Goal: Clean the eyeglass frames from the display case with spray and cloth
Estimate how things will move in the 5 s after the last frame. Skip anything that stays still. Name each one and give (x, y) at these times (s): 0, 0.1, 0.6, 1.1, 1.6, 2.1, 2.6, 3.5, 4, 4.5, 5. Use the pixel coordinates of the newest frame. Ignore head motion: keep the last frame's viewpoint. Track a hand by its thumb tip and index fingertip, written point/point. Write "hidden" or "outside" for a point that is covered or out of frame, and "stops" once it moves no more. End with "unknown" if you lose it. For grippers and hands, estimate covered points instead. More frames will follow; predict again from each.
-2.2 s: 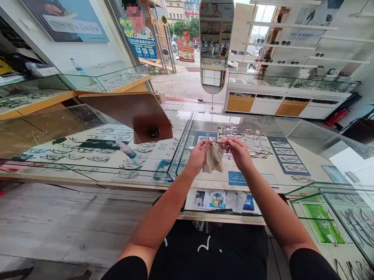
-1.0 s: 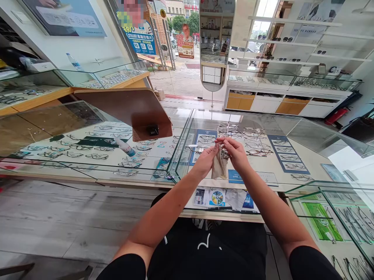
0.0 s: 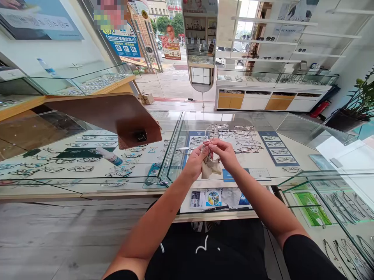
left hand: (209, 146)/(212, 146) (209, 146)/(211, 147) (212, 149)/(216, 147) (213, 150)/(214, 148) (213, 151)/(214, 145) (213, 151)/(211, 147) (210, 148)/(214, 148) (207, 146)/(211, 145) (208, 146)/(211, 145) (210, 148)/(211, 144) (213, 154)/(215, 147)
right hand: (208, 145)/(208, 149) (209, 145)/(207, 148) (213, 140)/(211, 141) (211, 142)/(209, 144) (213, 141)/(211, 142) (213, 141)/(212, 143) (210, 144)/(209, 146) (209, 145)/(207, 146) (208, 145)/(206, 146) (209, 145)/(207, 146) (212, 142)/(209, 142)

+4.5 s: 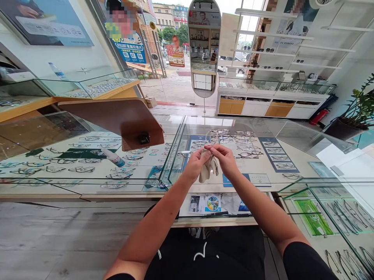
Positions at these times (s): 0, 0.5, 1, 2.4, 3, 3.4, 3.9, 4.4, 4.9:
beige cleaning cloth: (208, 166) (209, 165) (210, 165) (202, 159) (202, 158) (202, 159) (202, 158) (201, 157) (202, 155)
clear-rimmed eyeglasses: (212, 145) (213, 145) (213, 145) (207, 148) (206, 149) stops
left hand: (212, 152)/(213, 148) (214, 157)/(216, 151) (213, 155)/(215, 151) (196, 142)/(203, 141) (204, 148)/(206, 148) (205, 148)/(205, 147) stops
right hand: (211, 149)/(209, 150) (214, 146)/(211, 146) (214, 146)/(211, 146) (211, 152)/(208, 154) (209, 154)/(207, 156) (206, 158)/(204, 159) stops

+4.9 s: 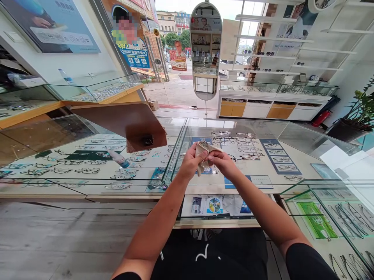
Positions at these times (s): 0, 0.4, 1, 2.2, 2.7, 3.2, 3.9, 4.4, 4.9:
beige cleaning cloth: (205, 156) (204, 155) (198, 157) (197, 159) (196, 164) (152, 159) (143, 167) stops
clear-rimmed eyeglasses: (206, 152) (206, 151) (203, 147) (202, 148) (204, 152) (207, 151) (202, 159) (209, 170) (208, 168)
left hand: (207, 151)/(206, 146) (205, 150)/(205, 145) (186, 137)/(190, 142) (189, 141)/(196, 143) (185, 145)/(193, 148) (159, 141)/(164, 143) (186, 157)/(183, 142) (203, 172)/(201, 152) (203, 173)/(200, 155)
right hand: (208, 158)/(207, 161) (209, 157)/(207, 160) (215, 152)/(214, 155) (202, 161)/(203, 164) (210, 154)/(209, 157) (212, 153)/(211, 158) (211, 158)/(210, 164) (213, 167)/(213, 173) (213, 166)/(213, 171)

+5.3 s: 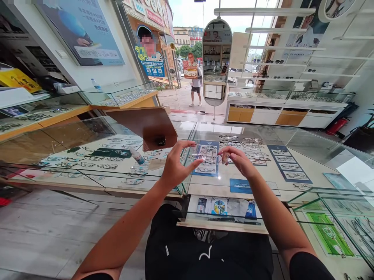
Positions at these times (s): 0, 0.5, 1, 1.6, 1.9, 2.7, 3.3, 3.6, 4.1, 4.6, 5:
clear-rimmed eyeglasses: (210, 155) (215, 132) (233, 79) (239, 82) (239, 86) (241, 93) (238, 100) (238, 101) (238, 102) (239, 103) (235, 106)
left hand: (202, 159)/(195, 145) (206, 142)/(191, 120) (224, 102)/(194, 53) (226, 100)/(204, 64) (229, 101)/(208, 72) (233, 111)/(210, 74) (235, 115)/(214, 84) (233, 117)/(212, 86) (230, 117)/(211, 90) (233, 118)/(213, 91) (225, 118)/(210, 96)
right hand: (230, 155)/(220, 154) (225, 148)/(236, 126) (254, 107)/(276, 64) (258, 105)/(280, 64) (259, 108)/(278, 71) (256, 113)/(275, 81) (254, 116)/(262, 90) (253, 117)/(265, 90) (253, 118)/(265, 91) (254, 119)/(265, 93) (250, 120)/(263, 94)

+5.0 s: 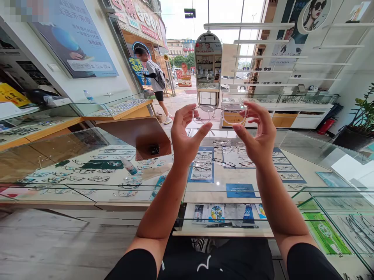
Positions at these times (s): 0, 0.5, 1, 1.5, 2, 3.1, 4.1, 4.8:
clear-rimmed eyeglasses: (219, 114) (221, 119) (213, 151) (215, 162) (214, 162) (221, 177) (220, 163) (225, 154)
left hand: (211, 126)/(196, 106) (217, 131)/(199, 109) (209, 157)/(198, 143) (212, 169)/(203, 158) (211, 169)/(202, 156) (211, 180)/(213, 160) (218, 163)/(217, 166) (223, 152)/(222, 154)
right hand: (234, 126)/(243, 103) (235, 132)/(243, 109) (236, 149)/(232, 141) (229, 155)/(223, 155) (228, 156)/(223, 157) (219, 173)/(221, 179) (219, 163)/(220, 167) (225, 156)/(226, 162)

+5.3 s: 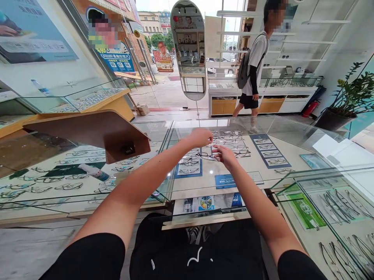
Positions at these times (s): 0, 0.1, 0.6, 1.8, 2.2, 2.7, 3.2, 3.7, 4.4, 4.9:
clear-rimmed eyeglasses: (212, 148) (213, 147) (215, 145) (218, 145) (219, 143) (220, 141) (206, 148) (202, 157) (202, 156) (183, 149)
left hand: (210, 142)/(210, 143) (210, 141)/(210, 143) (209, 144)/(209, 146) (209, 147)/(208, 148) (209, 143)/(208, 143) (208, 137)/(207, 137) (206, 148)/(204, 150) (201, 158)/(202, 159) (199, 157)/(200, 158) (186, 151)/(186, 152)
right hand: (215, 146)/(215, 146) (216, 145)/(217, 146) (221, 146)/(221, 145) (228, 141)/(228, 139) (230, 141)/(231, 140) (230, 143)/(231, 142) (212, 150)/(211, 152) (205, 158)/(207, 162) (206, 157)/(208, 160) (212, 156)/(215, 160)

